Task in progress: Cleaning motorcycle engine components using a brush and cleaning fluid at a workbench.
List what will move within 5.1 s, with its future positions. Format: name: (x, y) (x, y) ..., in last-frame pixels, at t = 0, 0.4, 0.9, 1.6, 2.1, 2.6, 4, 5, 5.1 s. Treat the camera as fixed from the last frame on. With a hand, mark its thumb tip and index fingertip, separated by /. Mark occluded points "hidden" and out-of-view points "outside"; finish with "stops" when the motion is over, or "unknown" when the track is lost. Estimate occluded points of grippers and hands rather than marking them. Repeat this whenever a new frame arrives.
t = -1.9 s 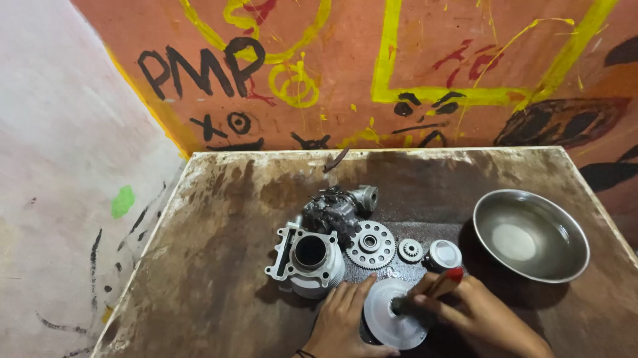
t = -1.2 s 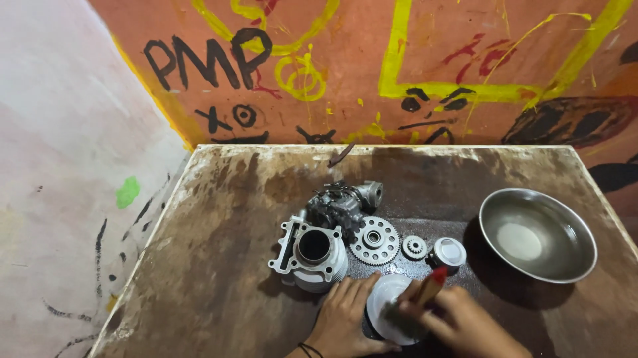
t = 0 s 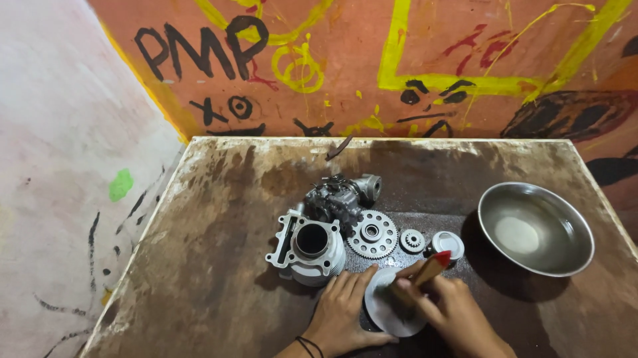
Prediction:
wooden brush with red-tipped handle: (417, 279) (413, 284) (418, 275) (423, 269) (428, 265) (416, 274) (406, 326) (409, 323) (411, 307)
right hand: (406, 294)/(401, 284) (399, 294)/(396, 282) (405, 282)/(405, 276) (413, 272)/(414, 265) (415, 270)/(421, 272) (404, 284)/(406, 268) (412, 335)/(386, 308) (429, 328)/(395, 302) (420, 309)/(400, 286)

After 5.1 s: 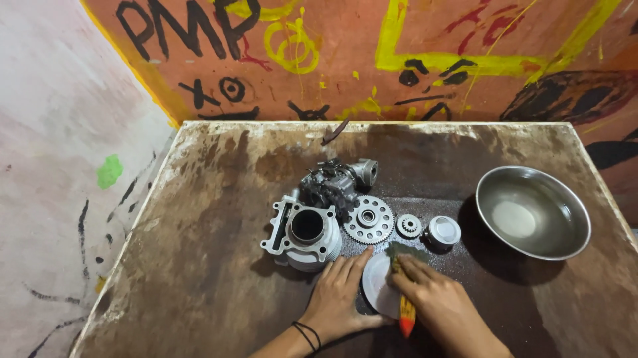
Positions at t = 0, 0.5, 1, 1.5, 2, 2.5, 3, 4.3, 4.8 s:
wooden brush with red-tipped handle: (407, 291) (387, 306) (399, 287) (393, 311) (397, 309) (388, 321) (396, 298) (412, 286) (398, 314)
right hand: (415, 293)/(396, 271) (400, 307)/(386, 286) (411, 309)/(393, 271) (413, 332)/(385, 298) (419, 329)/(385, 287) (405, 336)/(378, 309) (421, 320)/(392, 277) (421, 301)/(401, 270) (410, 329)/(384, 306)

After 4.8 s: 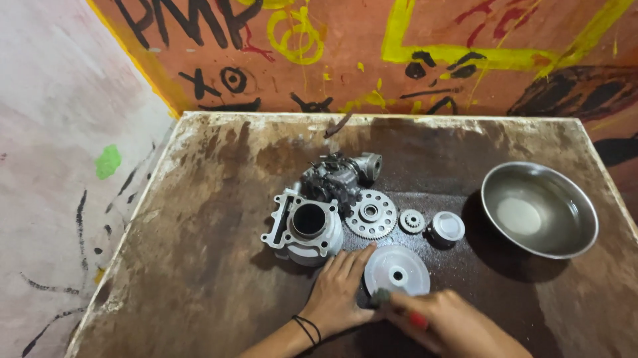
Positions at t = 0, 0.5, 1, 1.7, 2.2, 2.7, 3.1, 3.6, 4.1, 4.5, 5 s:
wooden brush with red-tipped handle: (399, 308) (404, 293) (387, 309) (394, 313) (416, 276) (406, 286) (412, 286) (420, 278) (416, 257) (404, 276) (393, 290)
right hand: (410, 324)/(385, 301) (410, 310)/(392, 277) (410, 325)/(383, 294) (423, 325)/(386, 299) (418, 294)/(403, 264) (404, 299)/(396, 277) (407, 302)/(397, 291) (417, 291)/(405, 277) (416, 270)/(409, 250) (418, 284)/(396, 260) (404, 291)/(385, 275)

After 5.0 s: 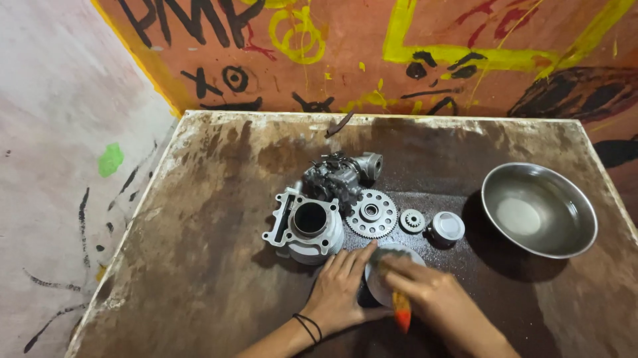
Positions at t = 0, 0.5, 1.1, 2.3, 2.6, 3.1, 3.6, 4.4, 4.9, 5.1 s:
wooden brush with red-tipped handle: (396, 290) (399, 286) (392, 306) (411, 295) (417, 294) (446, 262) (449, 254) (407, 275) (403, 276) (386, 299)
left hand: (394, 320)/(371, 239) (391, 321)/(374, 243) (385, 309)/(373, 240) (393, 317)/(374, 242) (392, 318)/(373, 244) (392, 317)/(373, 255) (392, 318)/(374, 256) (386, 319)/(374, 244) stops
right hand: (407, 291)/(387, 275) (414, 289)/(388, 267) (403, 308)/(383, 290) (403, 308)/(391, 297) (417, 311)/(410, 307) (439, 276)/(431, 274) (440, 263)/(432, 261) (396, 292)/(389, 280) (417, 294)/(402, 260) (394, 311)/(387, 293)

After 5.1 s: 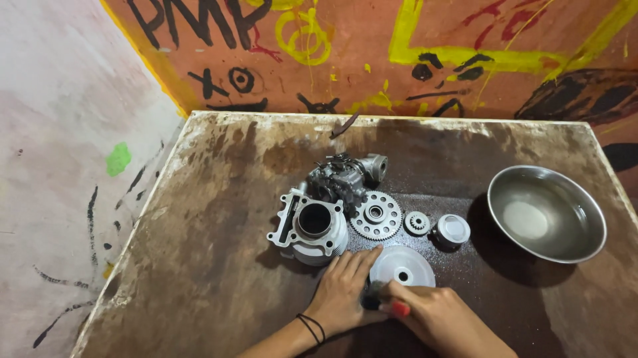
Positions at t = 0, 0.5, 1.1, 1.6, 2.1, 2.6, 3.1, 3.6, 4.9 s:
wooden brush with red-tipped handle: (389, 300) (408, 270) (395, 291) (396, 293) (395, 290) (414, 272) (414, 275) (422, 258) (397, 282)
right hand: (397, 313)/(389, 295) (411, 282)/(401, 260) (402, 294)/(387, 276) (407, 298)/(389, 277) (404, 308)/(384, 280) (411, 282)/(403, 271) (411, 292)/(398, 283) (414, 268)/(416, 258) (414, 285)/(394, 262)

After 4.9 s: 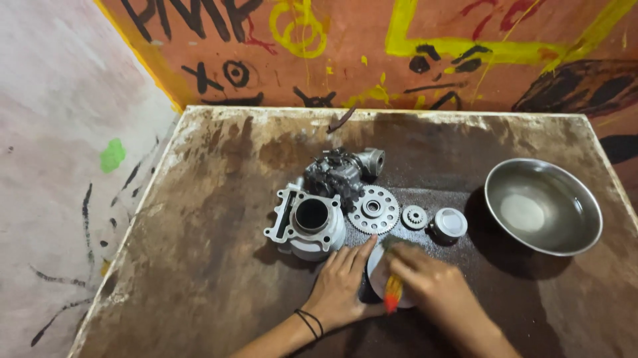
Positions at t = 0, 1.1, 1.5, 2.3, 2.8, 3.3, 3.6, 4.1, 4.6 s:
wooden brush with red-tipped handle: (394, 277) (389, 289) (388, 293) (405, 273) (411, 270) (418, 250) (407, 271) (397, 287) (425, 257)
left hand: (393, 313)/(372, 234) (391, 310)/(373, 236) (391, 312)/(374, 236) (394, 314)/(374, 237) (393, 311)/(382, 246) (392, 312)/(376, 255) (393, 319)/(374, 257) (393, 318)/(373, 241) (393, 313)/(374, 243)
right hand: (411, 280)/(391, 258) (398, 297)/(382, 277) (398, 307)/(382, 279) (402, 288)/(401, 278) (408, 282)/(403, 266) (425, 269)/(412, 236) (418, 289)/(400, 254) (410, 303)/(390, 272) (418, 268)/(412, 259)

